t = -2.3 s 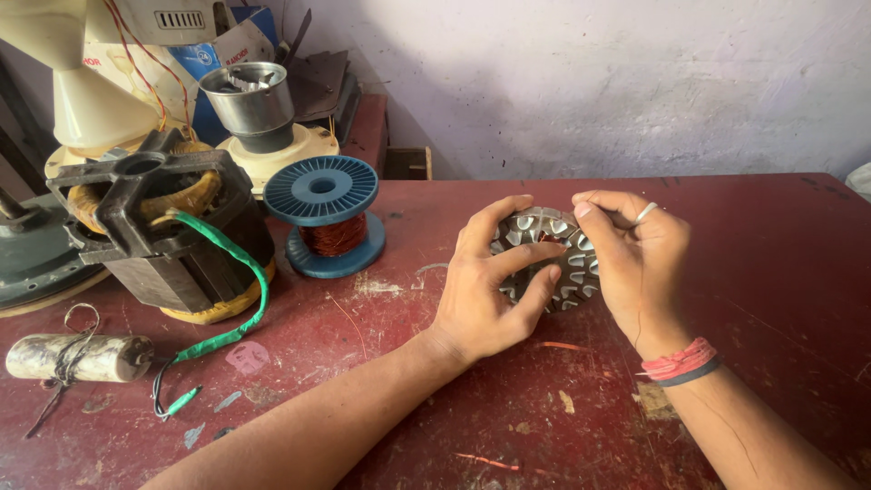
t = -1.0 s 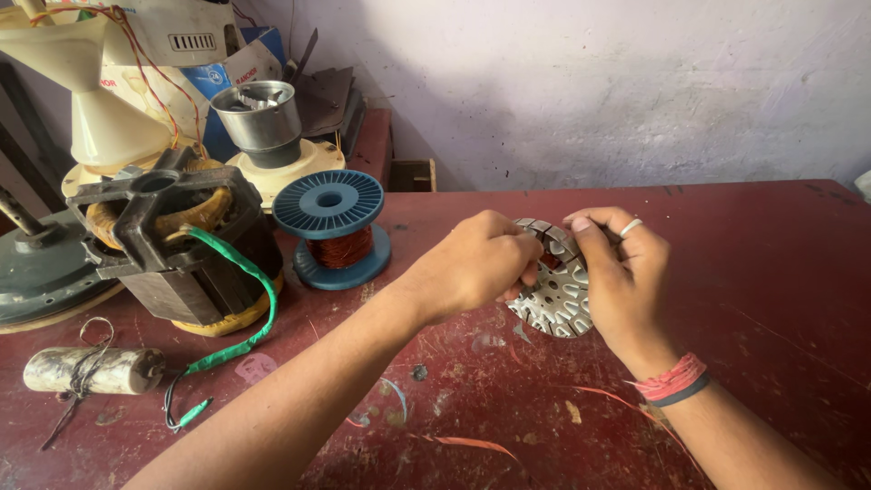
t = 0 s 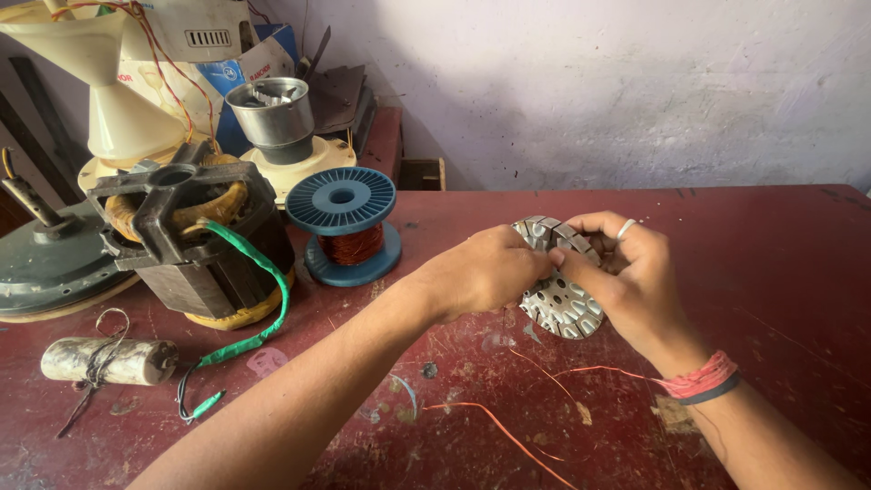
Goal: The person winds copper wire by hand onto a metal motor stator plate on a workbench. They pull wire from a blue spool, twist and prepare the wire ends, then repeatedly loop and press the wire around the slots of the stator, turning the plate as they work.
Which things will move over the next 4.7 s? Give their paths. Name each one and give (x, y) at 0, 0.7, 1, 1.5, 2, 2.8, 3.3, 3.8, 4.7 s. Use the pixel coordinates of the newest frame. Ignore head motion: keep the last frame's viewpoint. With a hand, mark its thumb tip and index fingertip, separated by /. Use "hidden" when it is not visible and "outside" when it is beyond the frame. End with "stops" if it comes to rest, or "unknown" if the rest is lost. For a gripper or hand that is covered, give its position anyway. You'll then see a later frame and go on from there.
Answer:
loose strand of copper wire: (551, 377) (525, 415) (543, 422) (537, 437) (503, 432) (536, 483) hidden hidden hidden
left hand: (549, 258)/(527, 293) (515, 298)/(503, 321) (513, 298)/(506, 324) (511, 306)/(504, 334) (504, 312)/(496, 323) (542, 457)/(507, 444) outside outside (547, 265)/(528, 286)
right hand: (556, 254)/(558, 235) (559, 272)/(558, 235) (556, 274)/(563, 236) (553, 274)/(552, 247) (551, 275)/(555, 255) (558, 257)/(564, 257) (562, 257)/(564, 249) (556, 257)/(564, 258) (552, 265)/(555, 255)

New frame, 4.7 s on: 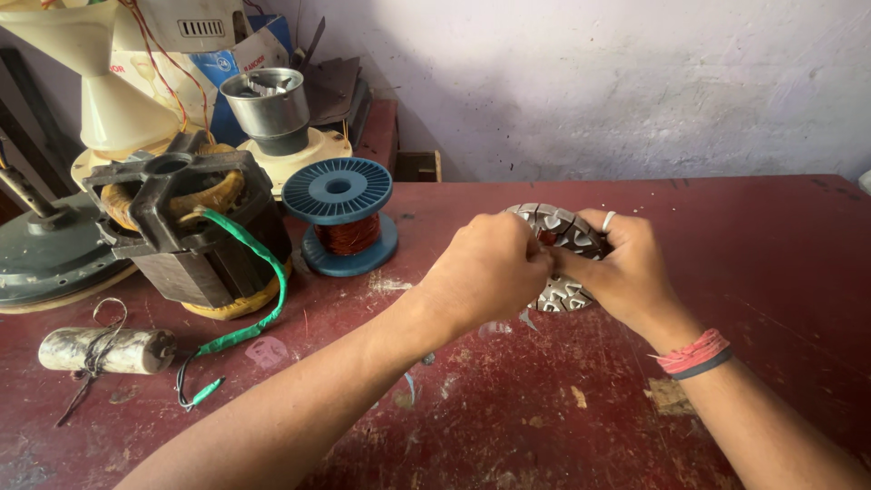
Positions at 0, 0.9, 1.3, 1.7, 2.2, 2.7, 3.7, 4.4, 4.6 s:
round slotted metal stator plate: (555, 259) (555, 256) (543, 253) (534, 257) (563, 256) (547, 262) (559, 262) stops
loose strand of copper wire: hidden hidden (542, 271) (529, 297) (424, 342) (483, 352) (487, 344) (501, 351) (505, 361)
left hand: (541, 254)/(523, 276) (526, 269)/(512, 283) (562, 373)/(525, 386) (584, 479)/(575, 489) (542, 269)/(567, 291) (528, 199)/(516, 210) (535, 250)/(513, 266) (544, 257)/(516, 273) (540, 256)/(517, 272)
right hand: (547, 255)/(550, 245) (548, 248)/(558, 249) (551, 248)/(561, 240) (540, 253)/(544, 213) (532, 265)/(537, 244) (539, 254)/(542, 244) (595, 201)/(609, 181) (604, 214)/(601, 206) (608, 217)/(600, 210)

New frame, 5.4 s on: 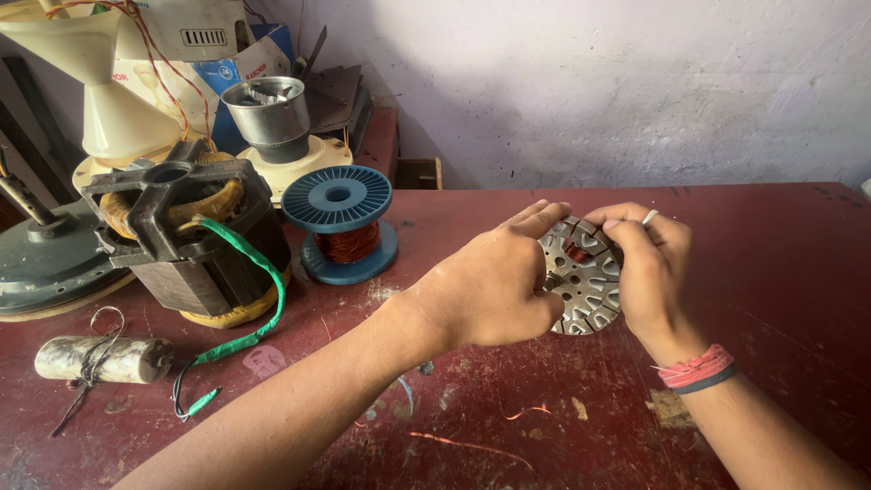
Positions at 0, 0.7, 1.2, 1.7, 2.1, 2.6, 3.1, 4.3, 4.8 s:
round slotted metal stator plate: (572, 276) (569, 280) (562, 279) (554, 277) (551, 276) (566, 279) (565, 278) (553, 273) (550, 272)
loose strand of copper wire: (504, 442) (456, 472) (525, 448) (524, 450) (490, 480) (531, 382) (498, 466) (443, 482) (467, 485)
left hand: (543, 300)/(515, 305) (520, 320)/(494, 320) (528, 333)/(500, 332) (527, 346)/(498, 347) (517, 366)/(488, 367) (551, 271)/(522, 296) (555, 274)/(529, 293) (532, 300)/(505, 312) (529, 314)/(512, 323)
right hand: (615, 222)/(589, 224) (593, 221)/(579, 231) (590, 216)/(587, 222) (594, 218)/(577, 231) (591, 219)/(574, 236) (591, 221)/(576, 242) (581, 223)/(570, 244) (544, 275)/(544, 244) (546, 271)/(553, 247)

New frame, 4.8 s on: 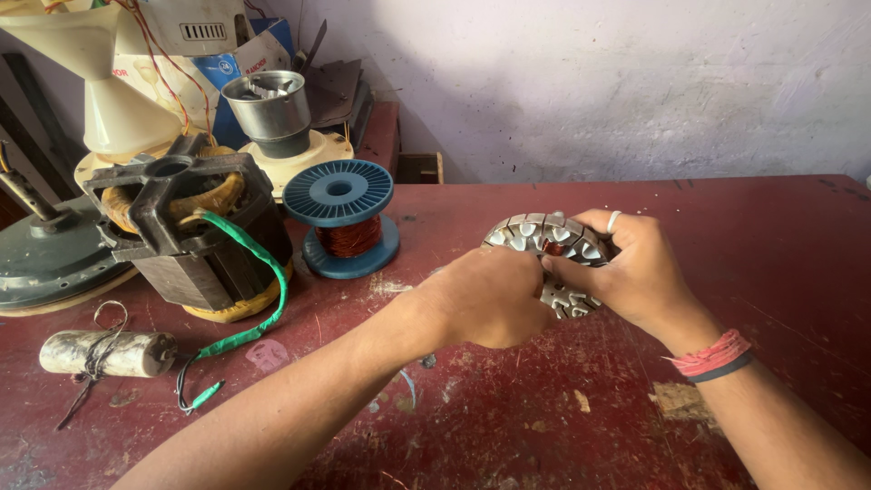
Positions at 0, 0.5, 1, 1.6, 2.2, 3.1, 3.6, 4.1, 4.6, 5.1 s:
loose strand of copper wire: (470, 478) (424, 480) (568, 308) (567, 335) (566, 361) (453, 449) (454, 428) (507, 456) hidden hidden
left hand: (531, 308)/(515, 317) (566, 351)/(525, 363) outside/(542, 482) outside (566, 251)/(513, 280) (541, 262)/(536, 268) (531, 284)/(525, 291) (587, 485)/(543, 461) outside (576, 249)/(515, 285)
right hand: (548, 265)/(555, 241) (554, 256)/(563, 253) (566, 243)/(564, 232) (571, 238)/(563, 228) (551, 261)/(554, 250) (553, 248)/(556, 246) (558, 245)/(559, 236) (563, 239)/(561, 230) stops

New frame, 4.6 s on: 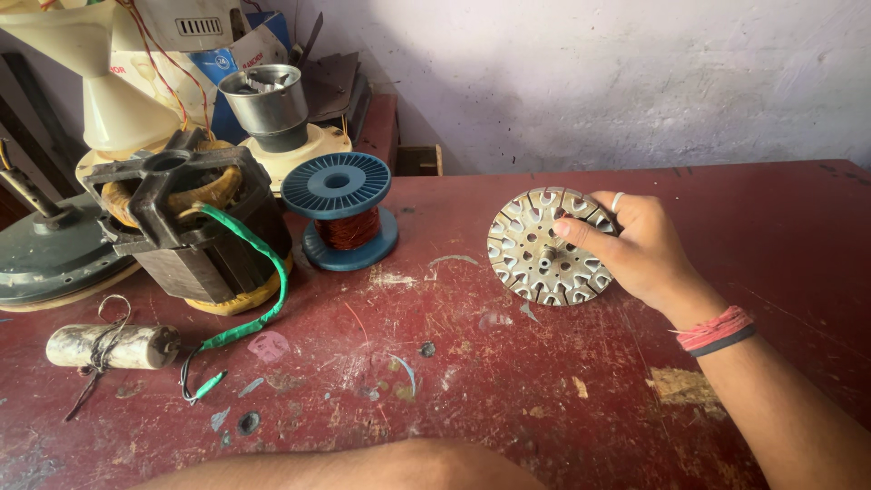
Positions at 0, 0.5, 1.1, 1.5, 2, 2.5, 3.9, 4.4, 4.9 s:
round slotted metal stator plate: (551, 246) (561, 248) (556, 251) (560, 250) (573, 249) (545, 257) (552, 261) (553, 258) (556, 249)
loose strand of copper wire: hidden hidden hidden hidden outside (501, 393) (526, 434) (574, 454) (489, 363)
left hand: outside (573, 237)/(513, 275) (564, 276)/(521, 273) (540, 266)/(533, 282) (558, 267)/(579, 276) (538, 201)/(535, 213) (532, 216)/(522, 235) (530, 220)/(519, 238) (527, 246)/(514, 258)
right hand: (562, 227)/(560, 223) (565, 229)/(561, 225) (574, 225)/(552, 223) (567, 229)/(564, 192) (561, 250)/(545, 232) (548, 238)/(554, 225) (558, 228)/(567, 209) (551, 236)/(553, 206) (547, 246)/(550, 219)

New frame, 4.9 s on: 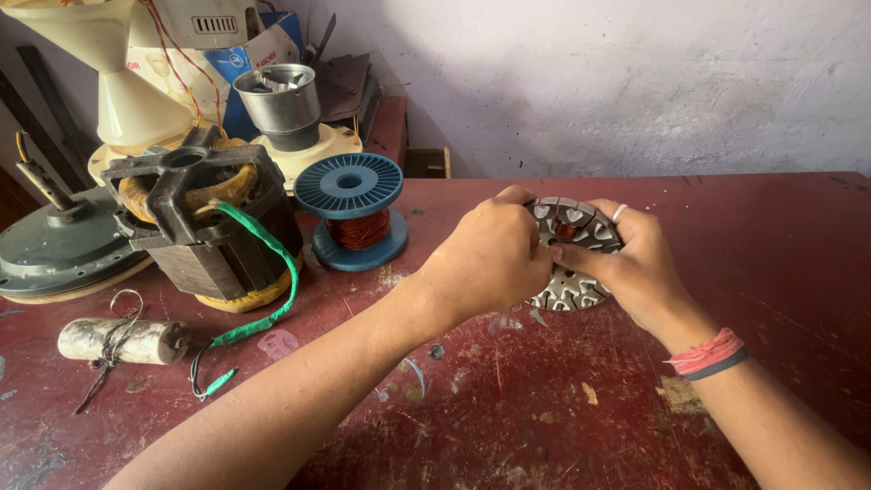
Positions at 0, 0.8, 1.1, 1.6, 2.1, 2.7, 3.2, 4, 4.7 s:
round slotted metal stator plate: (566, 255) (566, 255) (563, 252) (568, 250) (562, 246) (563, 249) (564, 246) (558, 241) (551, 242)
loose strand of copper wire: (497, 367) (466, 397) (497, 386) (550, 368) (571, 424) (590, 373) (605, 330) (623, 355) (475, 423)
left hand: (537, 251)/(524, 262) (515, 291)/(509, 266) (521, 302)/(514, 303) (527, 289)/(514, 296) (552, 340)/(527, 339) outside (564, 330)/(545, 330) (543, 259)/(526, 184) (508, 216)/(518, 182)
right hand: (556, 252)/(560, 225) (556, 250)/(561, 233) (559, 246)/(559, 226) (568, 238)/(566, 221) (569, 237)/(562, 223) (568, 239)/(565, 221) (564, 232)/(569, 215) (567, 226)/(569, 209) (432, 411)/(441, 408)

